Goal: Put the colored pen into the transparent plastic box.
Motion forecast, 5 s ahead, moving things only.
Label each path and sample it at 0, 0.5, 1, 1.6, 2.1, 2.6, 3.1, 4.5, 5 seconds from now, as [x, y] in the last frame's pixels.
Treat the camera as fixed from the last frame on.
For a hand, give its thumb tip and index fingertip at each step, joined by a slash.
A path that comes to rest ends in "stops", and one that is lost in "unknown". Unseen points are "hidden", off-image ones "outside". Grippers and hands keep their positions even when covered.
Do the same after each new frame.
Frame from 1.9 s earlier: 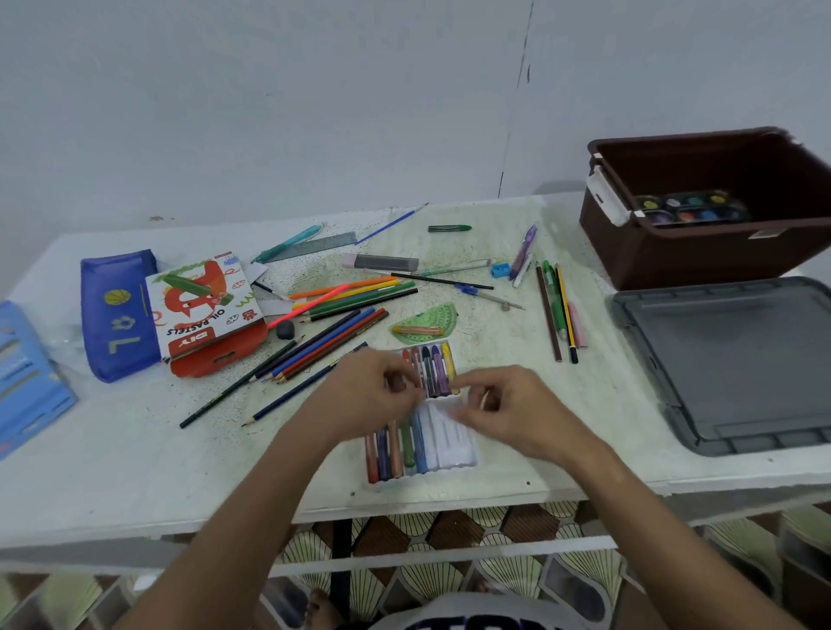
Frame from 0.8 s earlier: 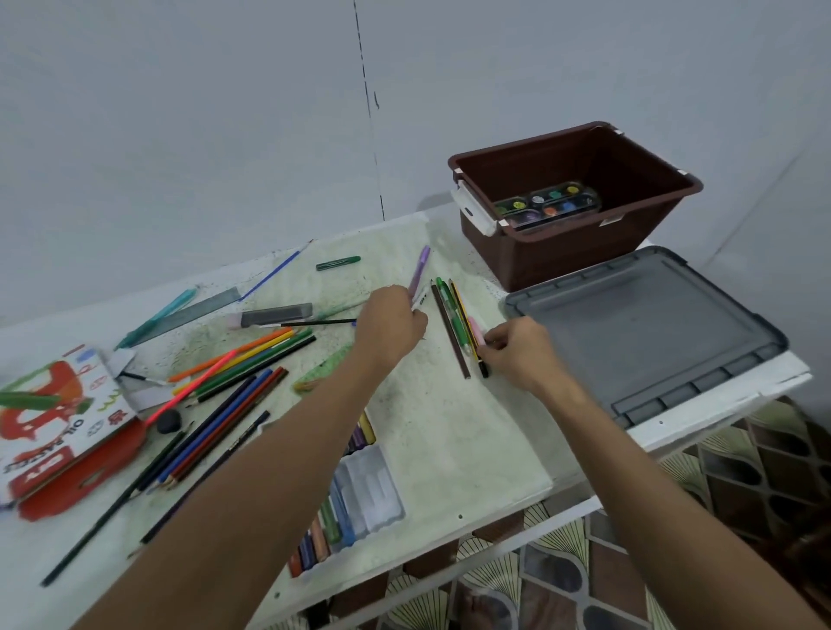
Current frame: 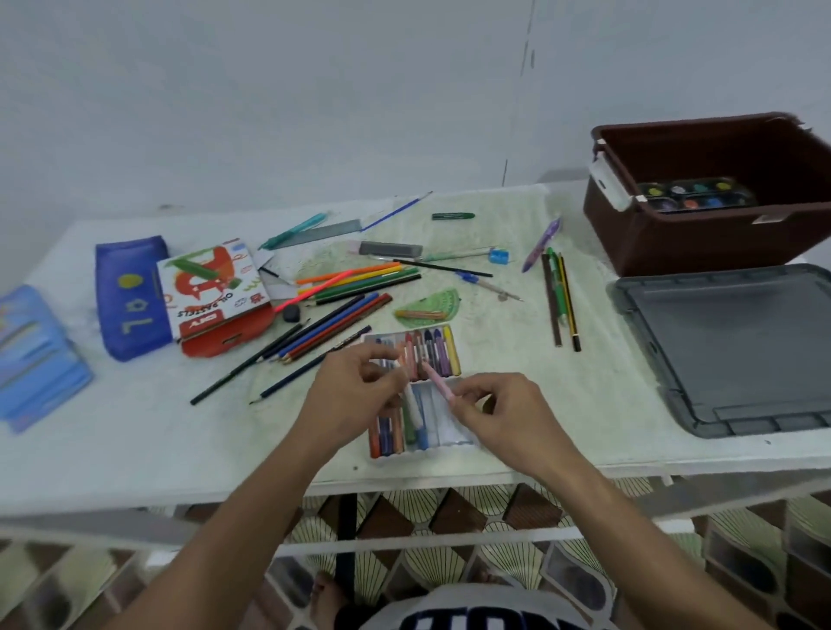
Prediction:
white oil pastel: [413, 407] [432, 425] [434, 424] [433, 417] stops
pink oil pastel: [439, 383] [438, 405] [441, 411] stops
dark green oil pastel: [453, 216] [453, 216] [453, 216] [453, 216] [453, 216] [453, 216] [453, 216] [401, 302] [452, 365]
red and white oil pastels box: [216, 295] [216, 295] [216, 295] [216, 295] [216, 295] [216, 295] [202, 279] [140, 311] [142, 317]
left hand: [407, 366]/[402, 359] [437, 381]/[422, 386] [443, 409]/[444, 376] [444, 418]/[435, 381] [442, 422]/[435, 377] [438, 405]/[432, 374] [284, 286]/[281, 262] [217, 331]/[191, 303] [318, 353]/[306, 337]
right hand: [451, 395]/[442, 392] [442, 415]/[441, 411] [440, 411]/[430, 377] [437, 421]/[427, 376] [442, 420]/[429, 376] [442, 414]/[430, 383] [449, 245]/[445, 233] [411, 307]/[404, 298] [456, 375]/[451, 343]

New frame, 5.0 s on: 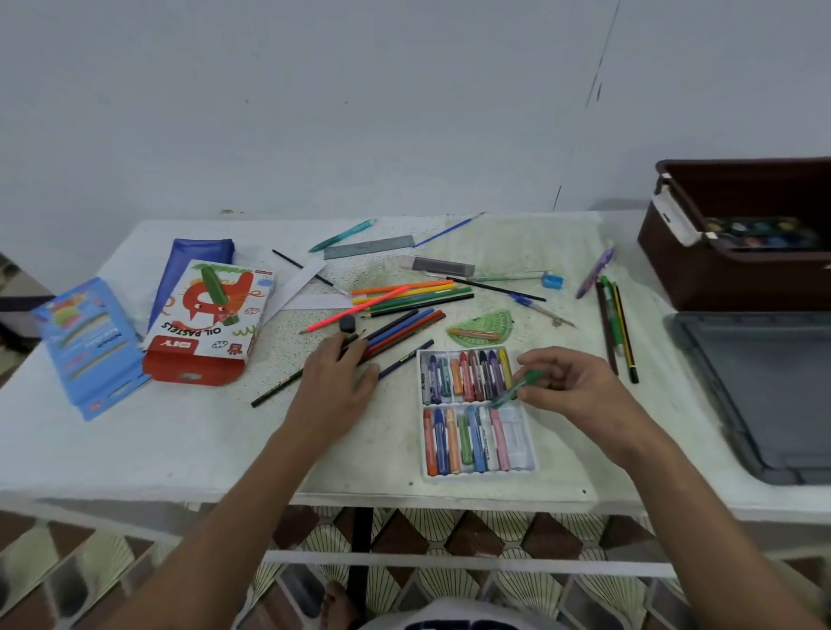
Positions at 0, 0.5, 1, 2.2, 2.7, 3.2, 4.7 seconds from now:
dark green oil pastel: [515, 388] [521, 399] [516, 433] [513, 438] stops
left hand: [376, 365]/[360, 348] [373, 364]/[359, 342] [373, 365]/[359, 341] [372, 366]/[359, 342] [373, 364]/[359, 342] [381, 369]/[365, 346] [504, 386]/[489, 355]
right hand: [518, 398]/[514, 366] [522, 392]/[516, 367] [500, 414]/[499, 393] [507, 431]/[493, 407] [507, 435]/[494, 402] [516, 416]/[508, 392] [567, 382]/[570, 365]

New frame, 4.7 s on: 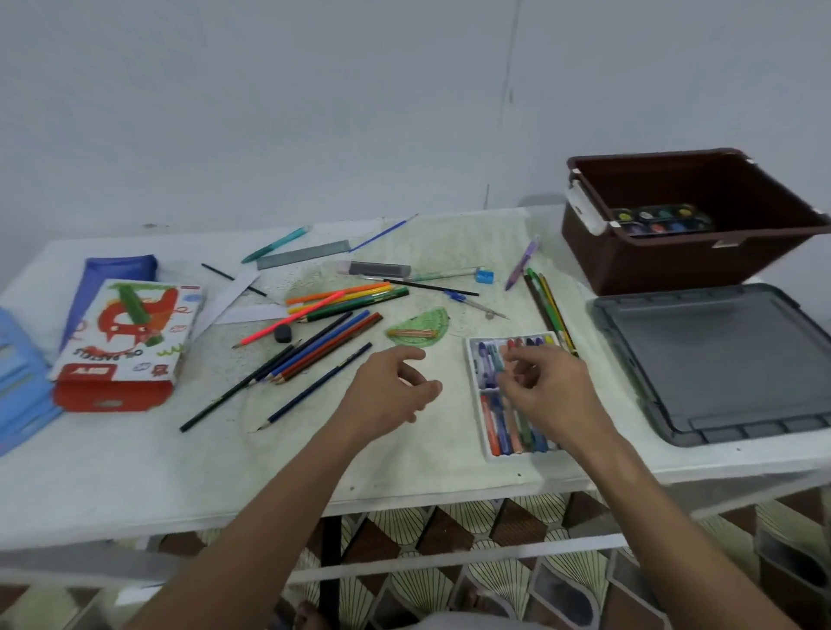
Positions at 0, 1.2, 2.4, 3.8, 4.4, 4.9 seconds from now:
light brown oil pastel: [413, 333] [413, 333] [415, 333] [574, 408] [575, 407] [568, 406]
red and white oil pastels box: [131, 340] [99, 314] [348, 303] stops
left hand: [438, 381]/[424, 353] [78, 332]/[50, 327] [328, 326]/[308, 298] [391, 344]/[385, 314] [391, 344]/[386, 314] [388, 340]/[379, 310]
right hand: [497, 371]/[500, 355] [149, 362]/[166, 310] [420, 343]/[418, 332] [571, 415]/[574, 409] [579, 415]/[573, 403] [567, 409]/[563, 393]

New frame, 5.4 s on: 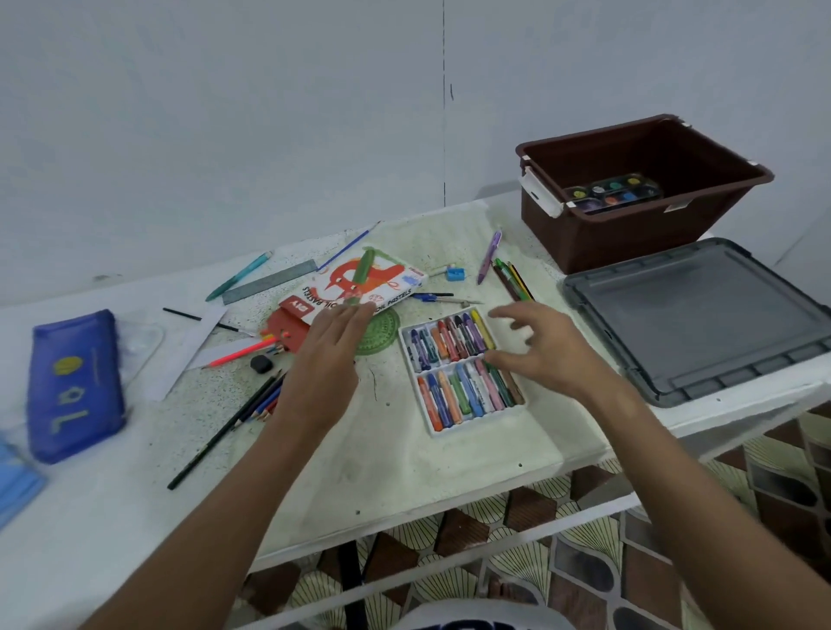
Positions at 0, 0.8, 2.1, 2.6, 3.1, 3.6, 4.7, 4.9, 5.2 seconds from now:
clear plastic pastel tray: [460, 368] [460, 368] [436, 414] [430, 423] [434, 426] [446, 415] hidden hidden hidden
red and white oil pastels box: [353, 290] [547, 321] [524, 386] [513, 393] [510, 401] [499, 399] [415, 323] [397, 275] [404, 215]
left hand: [335, 356]/[361, 305] [382, 391]/[429, 308] [429, 465]/[412, 351] [447, 472]/[404, 371] [427, 492]/[380, 368] [453, 466]/[408, 359] [388, 332]/[371, 305] [357, 293]/[321, 243] [370, 243]/[329, 175]
right hand: [480, 354]/[487, 309] [573, 373]/[535, 272] [554, 433]/[490, 338] [538, 442]/[482, 349] [543, 450]/[499, 343] [526, 450]/[492, 347] [435, 392]/[419, 281] [424, 341]/[461, 230] [442, 282]/[464, 198]

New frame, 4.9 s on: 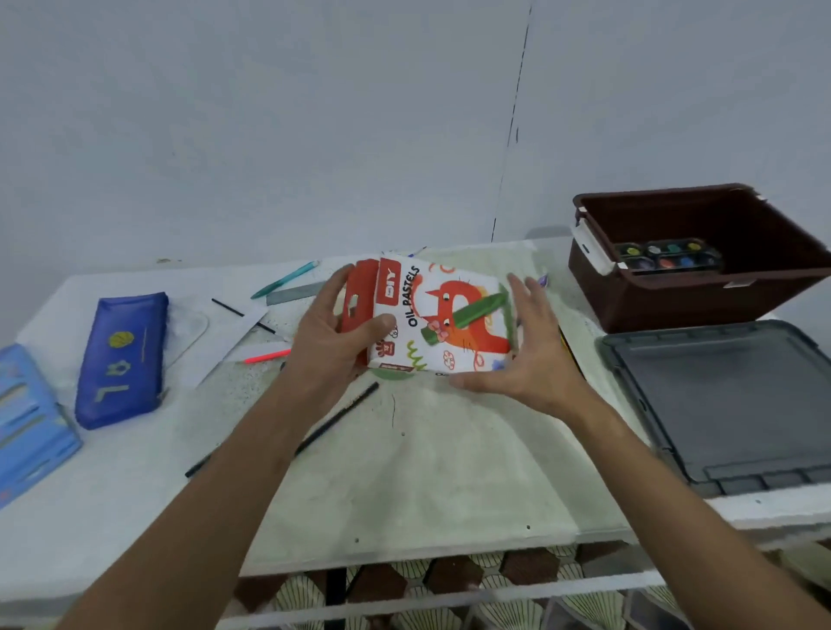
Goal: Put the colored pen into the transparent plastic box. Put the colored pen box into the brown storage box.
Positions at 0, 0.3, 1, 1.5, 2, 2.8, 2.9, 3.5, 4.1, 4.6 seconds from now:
red and white oil pastels box: [435, 317] [456, 265] [719, 199] [687, 237] [672, 259] stops
blue pencil case: [123, 359] [123, 359] [123, 359] [123, 359] [123, 359] [123, 359] [123, 359] [123, 359] [134, 345] [254, 287]
left hand: [393, 325]/[367, 270] [414, 280]/[386, 209] [674, 239]/[645, 165] [656, 273]/[627, 221] [647, 285]/[611, 244] [596, 228]/[580, 195] [541, 232]/[523, 200] [98, 378]/[79, 364] [91, 364]/[85, 352] [218, 321]/[217, 307]
right hand: [451, 383]/[505, 277] [478, 329]/[513, 248] [776, 252]/[763, 182] [737, 273]/[717, 222] [716, 285]/[699, 243] [634, 233]/[620, 188] [575, 233]/[560, 190] [160, 363]/[171, 344] [138, 358]/[143, 345] [238, 298]/[243, 272]

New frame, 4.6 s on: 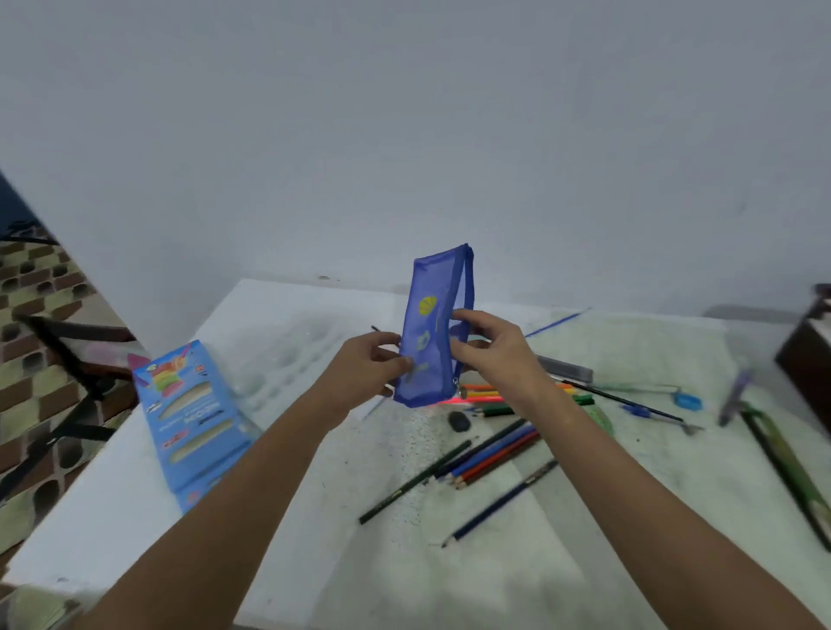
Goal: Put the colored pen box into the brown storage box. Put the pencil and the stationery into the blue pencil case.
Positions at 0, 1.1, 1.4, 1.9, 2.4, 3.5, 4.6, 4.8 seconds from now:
blue pencil case: [435, 326] [675, 419] [693, 453] [713, 461] [752, 506] [776, 522] outside outside
green protractor: [597, 420] [597, 420] [597, 420] [597, 420] [597, 434] [787, 517] outside outside
bunch of pencils and green pen: [804, 479] [804, 479] [804, 479] [804, 479] [804, 479] [804, 479] [802, 502] [805, 501]
left hand: [412, 360]/[405, 343] [627, 409]/[639, 408] [539, 412]/[540, 401] [597, 409]/[593, 396] [619, 453]/[583, 407] [752, 478]/[763, 459] [783, 475]/[796, 479] [784, 478]/[788, 480]
right hand: [442, 342]/[446, 315] [736, 435]/[737, 386] [734, 456]/[724, 417] [765, 479]/[756, 439] [795, 528]/[786, 486] outside outside outside

